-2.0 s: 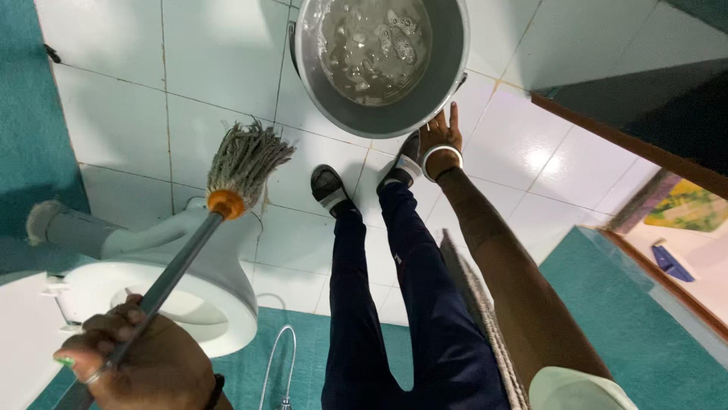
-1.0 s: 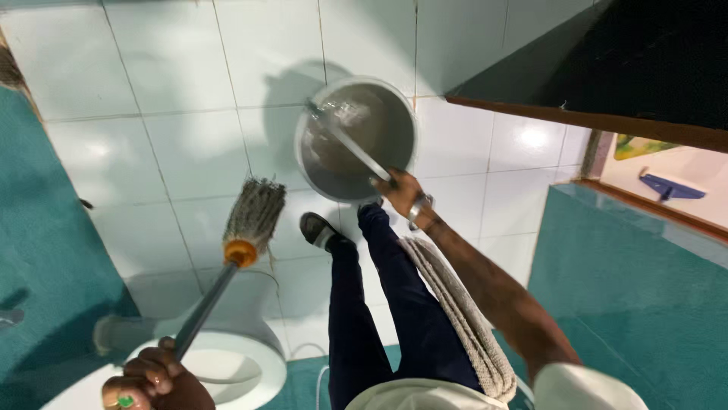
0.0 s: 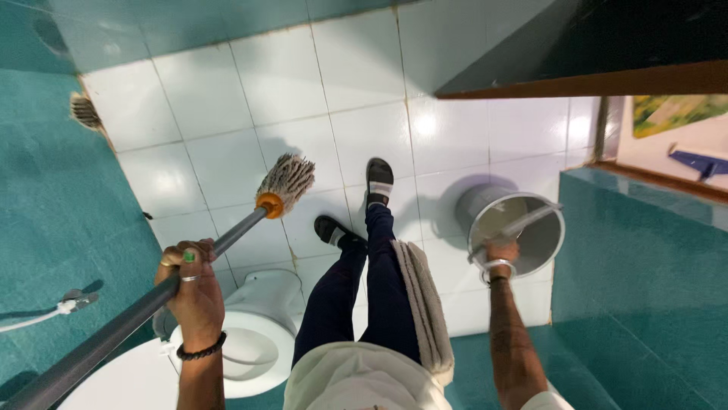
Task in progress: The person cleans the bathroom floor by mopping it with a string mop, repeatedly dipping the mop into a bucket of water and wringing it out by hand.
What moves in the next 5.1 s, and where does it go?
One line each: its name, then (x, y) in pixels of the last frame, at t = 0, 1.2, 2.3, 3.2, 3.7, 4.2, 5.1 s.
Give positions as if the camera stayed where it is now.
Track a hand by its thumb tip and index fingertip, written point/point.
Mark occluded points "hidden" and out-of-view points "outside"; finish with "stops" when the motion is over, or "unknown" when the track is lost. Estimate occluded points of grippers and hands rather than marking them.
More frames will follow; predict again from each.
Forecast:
string mop with grey handle: (227, 239) outside outside outside outside (177, 284) (251, 172)
left hand: (194, 254)/(195, 270) outside outside unknown
right hand: (488, 228)/(483, 232) outside outside unknown

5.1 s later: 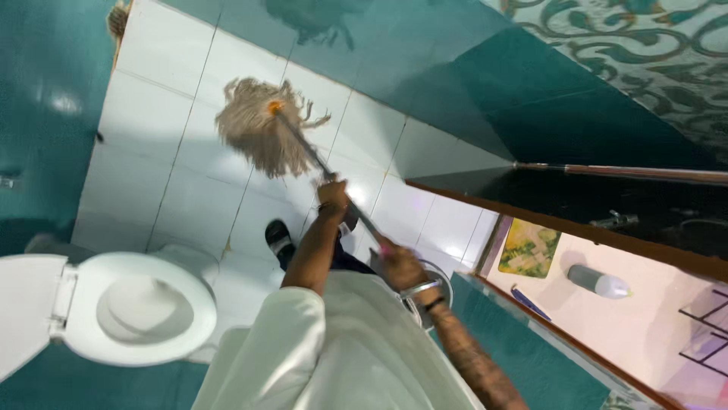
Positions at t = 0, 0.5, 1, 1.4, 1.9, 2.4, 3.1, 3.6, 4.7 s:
string mop with grey handle: (312, 155) (376, 176) (168, 69) (284, 127) (407, 189) (255, 207) (337, 236) (350, 225) (480, 171)
left hand: (351, 200)/(350, 187) (406, 229)/(406, 223) (232, 115)/(231, 106) (339, 189)/(343, 189) (412, 243)/(420, 234) (301, 229)/(298, 217) (368, 281)/(370, 280) (349, 271)/(353, 261) (436, 201)/(436, 194)
right hand: (385, 259)/(376, 232) (423, 284)/(434, 262) (269, 163)/(276, 159) (360, 246)/(364, 217) (428, 301)/(433, 279) (347, 268)/(341, 253) (386, 365)/(390, 340) (379, 343)/(387, 317) (483, 224)/(483, 213)

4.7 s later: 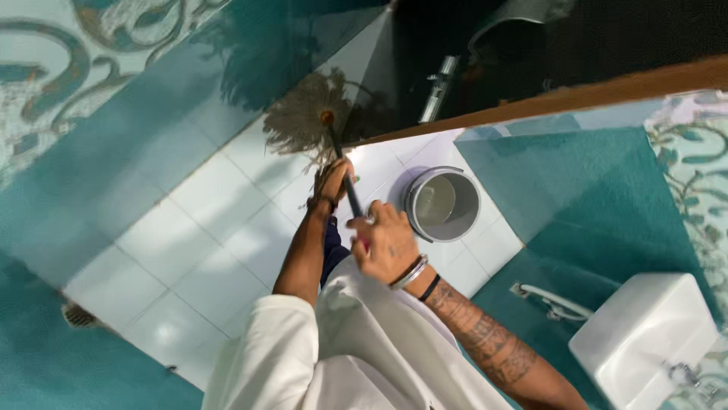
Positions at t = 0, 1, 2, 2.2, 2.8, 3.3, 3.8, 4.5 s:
string mop with grey handle: (337, 148) (452, 219) (509, 108) (486, 143) (382, 258) (403, 268) (325, 385) (352, 323)
left hand: (357, 175)/(350, 171) (439, 222)/(441, 219) (502, 154)/(491, 149) (480, 175)/(471, 172) (396, 255)/(388, 245) (449, 248)/(440, 240) (348, 324)/(340, 322) (356, 256)/(344, 252)
right hand: (359, 242)/(352, 230) (534, 274)/(524, 288) (618, 168)/(586, 184) (627, 165)/(596, 186) (490, 262)/(492, 276) (549, 266)/(538, 277) (381, 368)/(387, 371) (371, 299)/(384, 296)

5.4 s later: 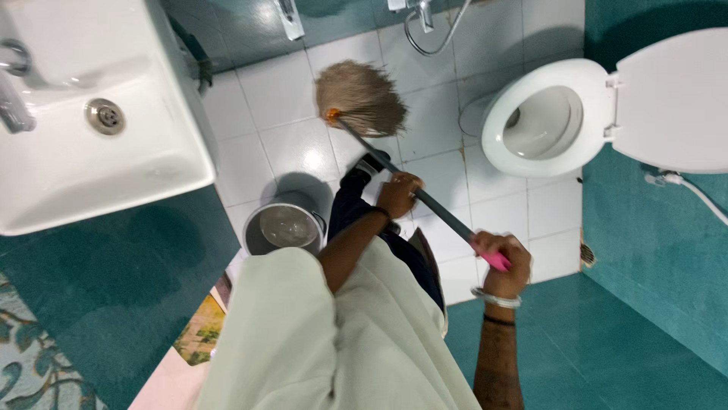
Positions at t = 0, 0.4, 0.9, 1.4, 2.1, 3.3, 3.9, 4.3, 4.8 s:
string mop with grey handle: (383, 162) (328, 193) (468, 265) (400, 254) (434, 262) (372, 279) (377, 286) (380, 308) (319, 344)
left hand: (414, 197)/(420, 187) (364, 210)/(364, 201) (493, 291)/(492, 286) (428, 266)/(421, 256) (434, 269)/(438, 258) (410, 270)/(409, 257) (425, 241)/(416, 238) (412, 263)/(410, 260) (355, 311)/(335, 313)
right hand: (515, 241)/(488, 249) (436, 246)/(427, 262) (583, 400)/(563, 399) (508, 344)/(493, 345) (512, 358)/(496, 372) (466, 370)/(455, 373) (467, 320)/(467, 320) (477, 324)/(462, 301) (391, 323)/(383, 311)

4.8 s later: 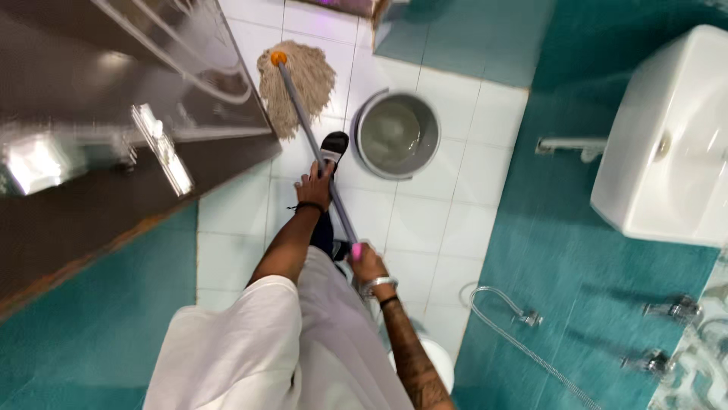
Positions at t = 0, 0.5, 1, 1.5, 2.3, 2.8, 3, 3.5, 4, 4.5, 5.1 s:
string mop with grey handle: (309, 134) (317, 73) outside outside outside outside outside outside outside outside outside
grey plastic bucket: (396, 134) (396, 134) (396, 134) (396, 134) (396, 134) (396, 134) (396, 134) (397, 135) (397, 132) (400, 127) (423, 116)
left hand: (328, 190)/(330, 164) (355, 155)/(353, 141) outside outside outside outside outside outside outside outside outside
right hand: (350, 254)/(359, 246) (407, 235)/(417, 234) (434, 127)/(439, 128) outside outside (384, 93)/(386, 103) (383, 89)/(385, 97) (360, 116)/(370, 104) (392, 126)/(405, 118) (407, 126)/(410, 144) (439, 107)/(438, 135)

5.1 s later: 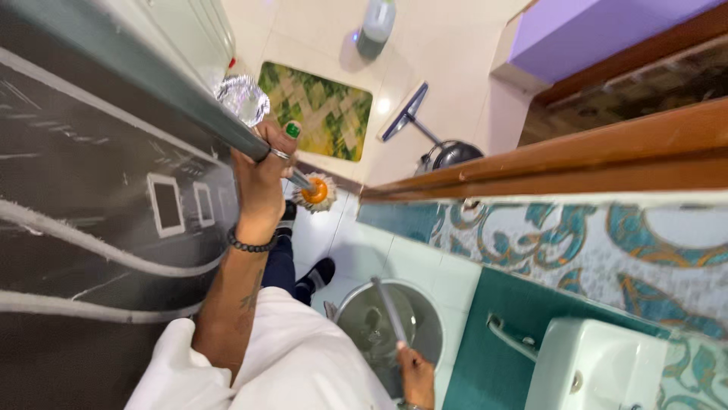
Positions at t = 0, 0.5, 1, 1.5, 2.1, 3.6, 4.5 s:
string mop with grey handle: (279, 163) (236, 29) outside outside outside outside hidden
grey plastic bucket: (389, 330) (341, 251) (294, 127) outside outside outside outside
left hand: (293, 138)/(283, 154) (260, 24)/(259, 33) outside outside outside outside unknown
right hand: (401, 344)/(398, 362) (349, 266)/(352, 284) (313, 115)/(311, 143) outside outside outside outside

